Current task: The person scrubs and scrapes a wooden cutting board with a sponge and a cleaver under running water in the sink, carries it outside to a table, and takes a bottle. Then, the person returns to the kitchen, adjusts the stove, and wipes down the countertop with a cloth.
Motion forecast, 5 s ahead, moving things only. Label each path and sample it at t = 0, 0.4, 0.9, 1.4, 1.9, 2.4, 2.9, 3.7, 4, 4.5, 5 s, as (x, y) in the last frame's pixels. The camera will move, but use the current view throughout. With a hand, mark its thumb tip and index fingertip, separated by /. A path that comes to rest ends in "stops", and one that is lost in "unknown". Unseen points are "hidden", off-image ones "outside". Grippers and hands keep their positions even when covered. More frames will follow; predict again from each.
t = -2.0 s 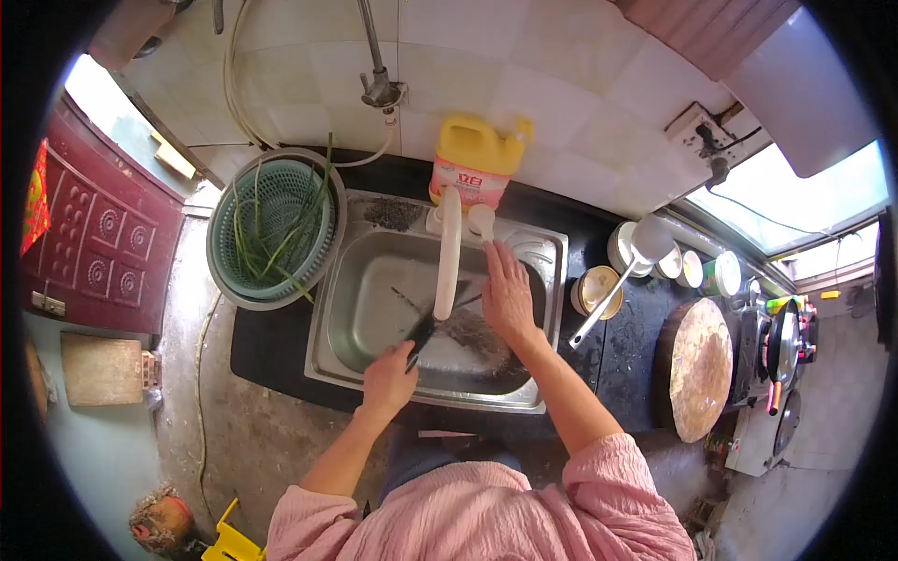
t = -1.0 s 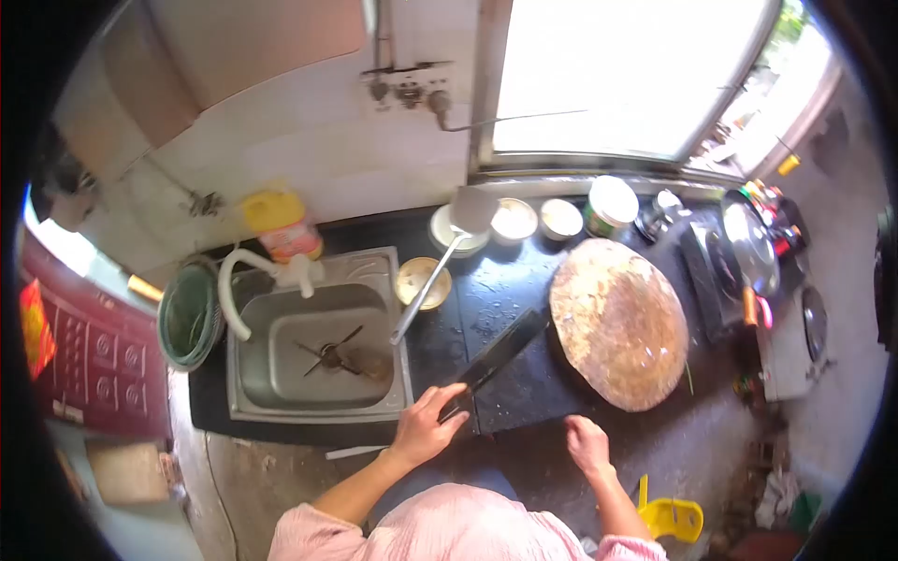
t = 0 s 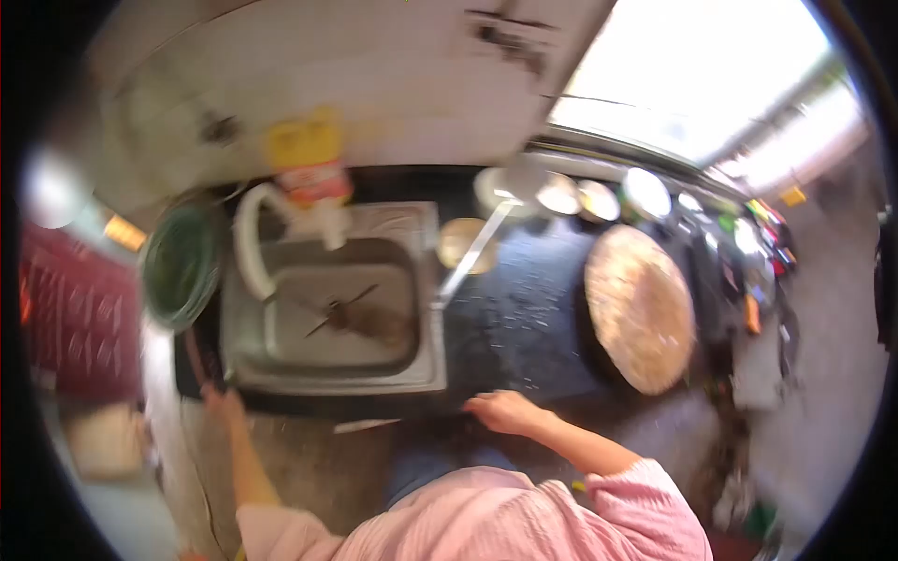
yellowish loofah sponge: (379, 324) (379, 324) (390, 336) (308, 342) (328, 312) (612, 296) (669, 346) (645, 255) (704, 370) (677, 374) (544, 378)
single green onion stalk: (688, 369) (688, 369) (688, 369) (688, 369) (688, 369) (688, 369) (693, 355) (691, 424) (693, 426) (719, 369) (572, 332)
left hand: (227, 391)/(212, 381) (243, 369)/(224, 358) (373, 330)/(382, 309) (321, 329)/(325, 304) (325, 333)/(316, 295) (617, 306)/(614, 281) (668, 350)/(678, 331) (657, 270)/(652, 264) (700, 363)/(708, 355) (673, 378)/(681, 360) (553, 378)/(531, 363)
right hand: (479, 416)/(469, 408) (492, 417)/(484, 404) (524, 440)/(519, 433) (488, 420)/(480, 412) (538, 432)/(533, 422) (629, 449)/(626, 441) (690, 377)/(696, 370) (687, 442)/(687, 436) (689, 445)/(687, 440) (719, 385)/(714, 383) (583, 332)/(568, 329)

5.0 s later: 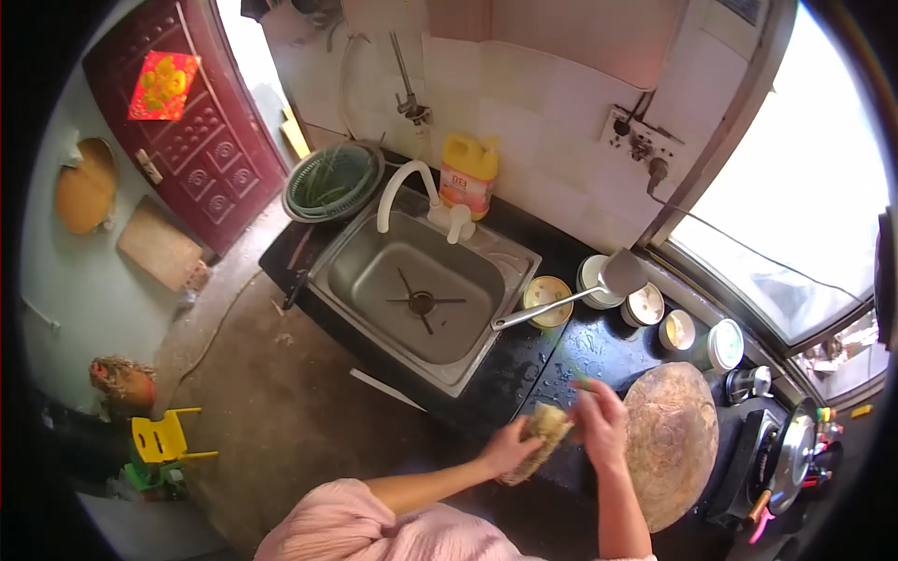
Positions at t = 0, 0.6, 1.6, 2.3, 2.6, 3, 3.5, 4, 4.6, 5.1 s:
yellowish loofah sponge: (537, 440) (394, 376) (662, 530) (692, 515) (707, 418) (726, 425) (702, 449) (666, 541) outside (698, 528)
single green onion stalk: (577, 388) (314, 169) hidden hidden hidden hidden hidden hidden hidden hidden
left hand: (542, 439)/(535, 419) (397, 372)/(396, 359) (653, 530)/(666, 520) (683, 503)/(697, 498) (706, 428)/(703, 428) (721, 436)/(723, 434) (688, 447)/(702, 442) (650, 532)/(667, 529) (672, 560)/(679, 554) (671, 502)/(688, 482)
right hand: (585, 394)/(575, 386) (326, 174)/(333, 153) outside outside outside outside outside outside outside (697, 527)/(706, 521)

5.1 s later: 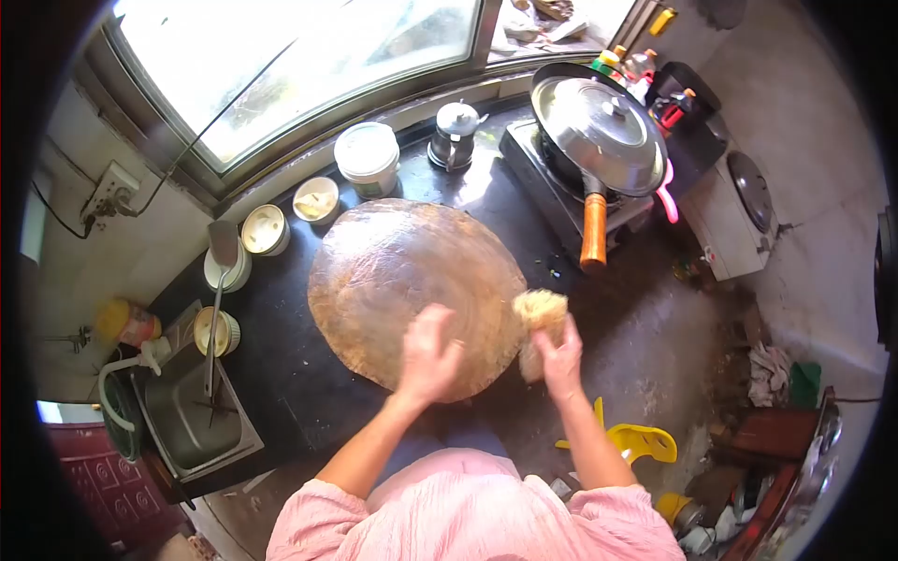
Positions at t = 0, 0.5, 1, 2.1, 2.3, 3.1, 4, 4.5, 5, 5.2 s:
yellowish loofah sponge: (540, 323) (535, 262) (516, 254) (448, 191) (420, 147) (551, 321) (546, 297) (526, 268) (316, 256) (309, 339)
round wooden cutting board: (417, 299) (417, 299) (417, 299) (417, 299) (417, 299) (417, 299) (414, 314) (449, 298) (458, 290) (458, 290)
right hand: (534, 327)/(544, 305) (542, 271)/(527, 258) (518, 265)/(513, 252) (450, 175)/(456, 171) (428, 154)/(427, 139) (557, 312)/(545, 311) (554, 306)/(551, 287) (541, 281)/(533, 256) (317, 266)/(302, 254) (313, 335)/(294, 328)

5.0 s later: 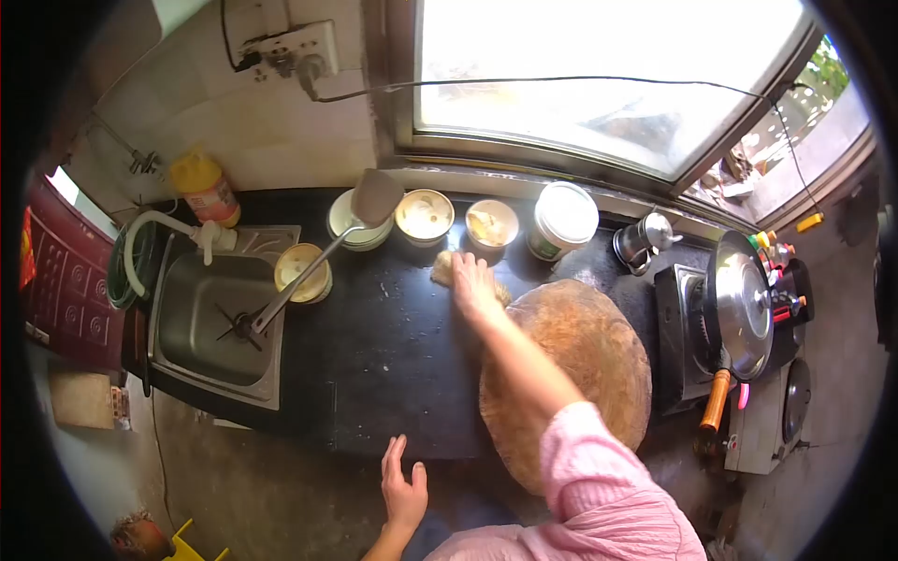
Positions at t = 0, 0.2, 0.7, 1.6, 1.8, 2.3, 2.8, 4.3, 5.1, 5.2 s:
cleaver with black handle: (137, 345) (137, 345) (137, 345) (137, 345) (137, 345) (137, 345) (137, 345) (118, 422) (123, 426) (125, 416)
yellowish loofah sponge: (463, 276) (410, 349) (359, 304) (268, 453) (376, 340) (299, 423) (279, 455) (127, 379) (168, 395) (201, 420)
left hand: (419, 465)/(403, 438) (393, 483)/(377, 457) (326, 500)/(310, 479) (283, 530)/(268, 512) (292, 546)/(277, 530) outside/(281, 548) outside/(281, 553) (136, 463)/(133, 459) (142, 466)/(141, 462) (141, 460)/(140, 455)
right hand: (458, 286)/(449, 265) (414, 348)/(399, 330) (373, 324)/(358, 300) (277, 464)/(257, 446) (369, 367)/(360, 353) (319, 448)/(302, 433) (290, 478)/(283, 463) (123, 372)/(122, 367) (162, 400)/(156, 395) (185, 416)/(181, 409)

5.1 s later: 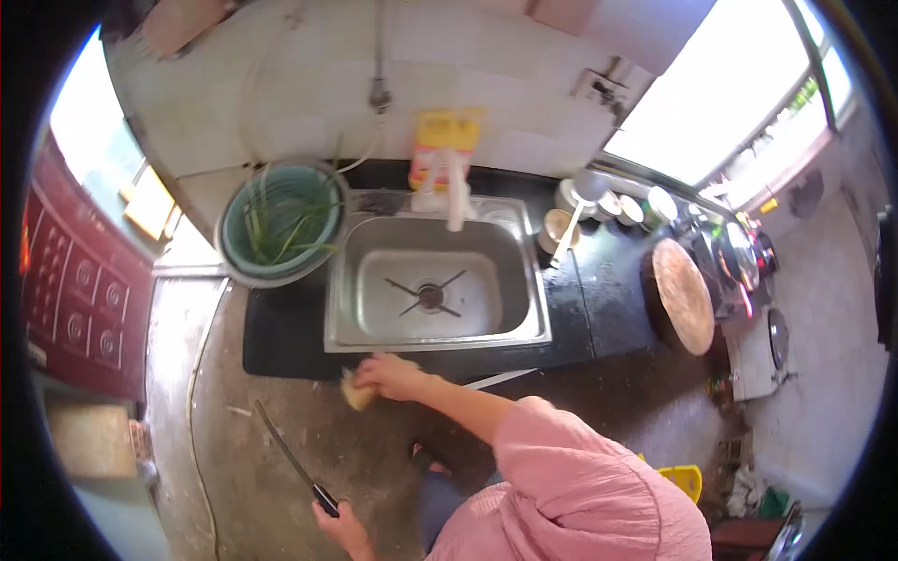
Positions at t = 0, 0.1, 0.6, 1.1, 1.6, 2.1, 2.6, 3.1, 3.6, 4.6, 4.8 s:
cleaver with black handle: (292, 456) (303, 438) (450, 341) (511, 280) (426, 269) (453, 250) (436, 246) (428, 264) (416, 293) (665, 271) (663, 267)
yellowish loofah sponge: (361, 387) (439, 394) (552, 298) (632, 302) (631, 308) (631, 308) (631, 308) (631, 308) (631, 308) (647, 312) (611, 286)
left hand: (340, 504)/(331, 499) (344, 493)/(336, 488) (456, 418)/(444, 414) (500, 317)/(521, 324) (440, 265)/(448, 269) (443, 265)/(439, 268) (428, 272)/(418, 280) (429, 299)/(429, 301) (419, 341)/(409, 338) (669, 296)/(663, 285) (668, 294)/(663, 281)
right hand: (380, 388)/(363, 386) (451, 385)/(437, 380) (570, 310)/(563, 293) (630, 292)/(627, 271) (460, 214)/(450, 213) (426, 262)/(426, 264) (413, 274)/(414, 268) (435, 259)/(431, 242) (483, 242)/(480, 216) (649, 312)/(651, 313) (633, 306)/(634, 301)

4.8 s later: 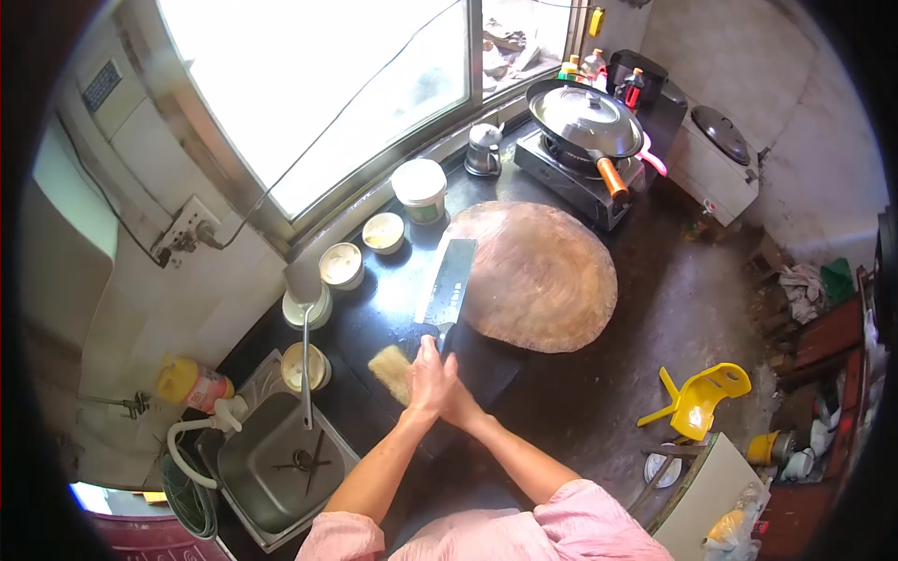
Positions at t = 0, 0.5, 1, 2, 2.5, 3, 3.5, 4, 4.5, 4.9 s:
cleaver with black handle: (448, 288) (370, 344) (385, 346) stops
round wooden cutting board: (529, 275) (529, 275) (529, 275) (539, 282) (542, 294) (496, 361) outside outside outside outside
left hand: (451, 353)/(432, 340) (382, 413)/(367, 407) (409, 383)/(382, 378) (440, 284)/(444, 291) (438, 285)/(460, 286) (380, 415)/(405, 406) outside unknown
right hand: (431, 384)/(434, 369) (569, 350)/(566, 347) (615, 276)/(619, 268) (613, 271)/(606, 273) (621, 276)/(606, 284) (603, 298)/(578, 304) outside/(317, 557) outside outside (253, 556)/(271, 542)

